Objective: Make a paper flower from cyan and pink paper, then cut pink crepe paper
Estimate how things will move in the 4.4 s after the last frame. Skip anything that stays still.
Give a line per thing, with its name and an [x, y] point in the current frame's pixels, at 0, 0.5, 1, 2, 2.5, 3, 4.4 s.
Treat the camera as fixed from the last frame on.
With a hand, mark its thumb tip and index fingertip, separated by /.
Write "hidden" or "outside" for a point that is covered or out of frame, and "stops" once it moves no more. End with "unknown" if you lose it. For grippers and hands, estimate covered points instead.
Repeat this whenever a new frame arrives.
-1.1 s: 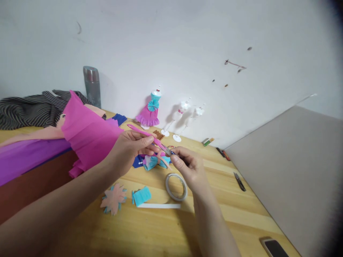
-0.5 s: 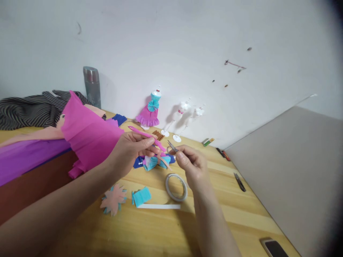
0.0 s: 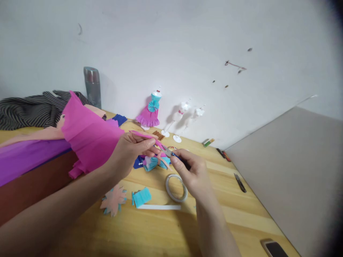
narrow pink crepe paper strip: [152, 138] [152, 139] [152, 138] [153, 142] [154, 142] [154, 143] [154, 145]
left hand: [157, 139]/[159, 143] [159, 140]/[159, 143] [159, 141]/[160, 144] [161, 145]/[163, 148] [161, 145]/[163, 151] [162, 146]/[162, 151] [164, 151]/[167, 156]

